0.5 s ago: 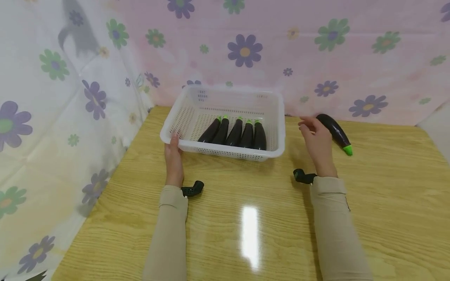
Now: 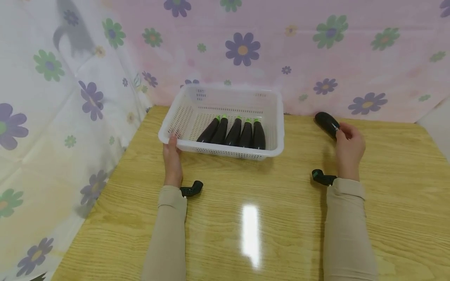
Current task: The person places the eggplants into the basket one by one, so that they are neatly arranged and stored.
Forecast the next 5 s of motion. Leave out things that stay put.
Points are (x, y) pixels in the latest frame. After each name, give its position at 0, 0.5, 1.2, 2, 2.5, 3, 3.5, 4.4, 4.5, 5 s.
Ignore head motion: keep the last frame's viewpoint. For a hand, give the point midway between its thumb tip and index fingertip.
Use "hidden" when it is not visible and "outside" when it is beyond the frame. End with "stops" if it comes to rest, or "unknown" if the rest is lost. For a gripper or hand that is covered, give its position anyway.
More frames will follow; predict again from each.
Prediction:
dark purple eggplant with green stem: (332, 128) (334, 130) (323, 127) (319, 132) (316, 132) (311, 130) (310, 130) (309, 127) (310, 124) (319, 112)
right hand: (345, 126) (350, 134) (346, 129) (339, 118) (328, 118) (319, 119) (312, 129) (309, 130) (310, 128) (317, 117)

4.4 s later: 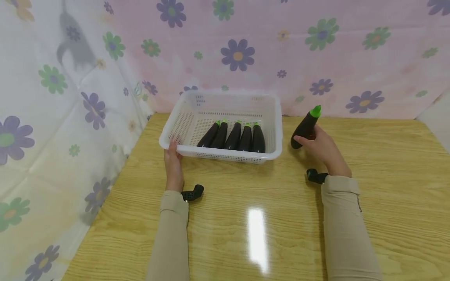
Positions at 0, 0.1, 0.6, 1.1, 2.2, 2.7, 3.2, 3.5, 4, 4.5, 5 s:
dark purple eggplant with green stem: (306, 128) (307, 125) (315, 113) (313, 103) (274, 104) (249, 108) (235, 114) (230, 112) (206, 113) (198, 117) (196, 124)
right hand: (307, 130) (307, 129) (313, 118) (317, 104) (276, 109) (254, 112) (241, 116) (236, 117) (213, 118) (203, 118) (196, 124)

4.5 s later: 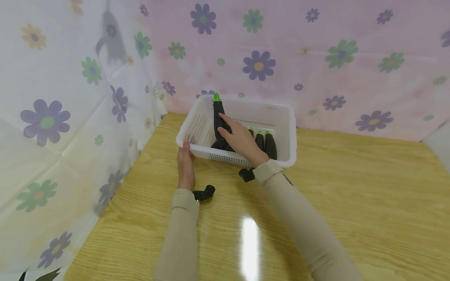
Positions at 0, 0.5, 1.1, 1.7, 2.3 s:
dark purple eggplant with green stem: (219, 119) (214, 127) (210, 130) (209, 136) (210, 137)
right hand: (222, 121) (214, 126) (209, 130) (209, 136) (220, 131)

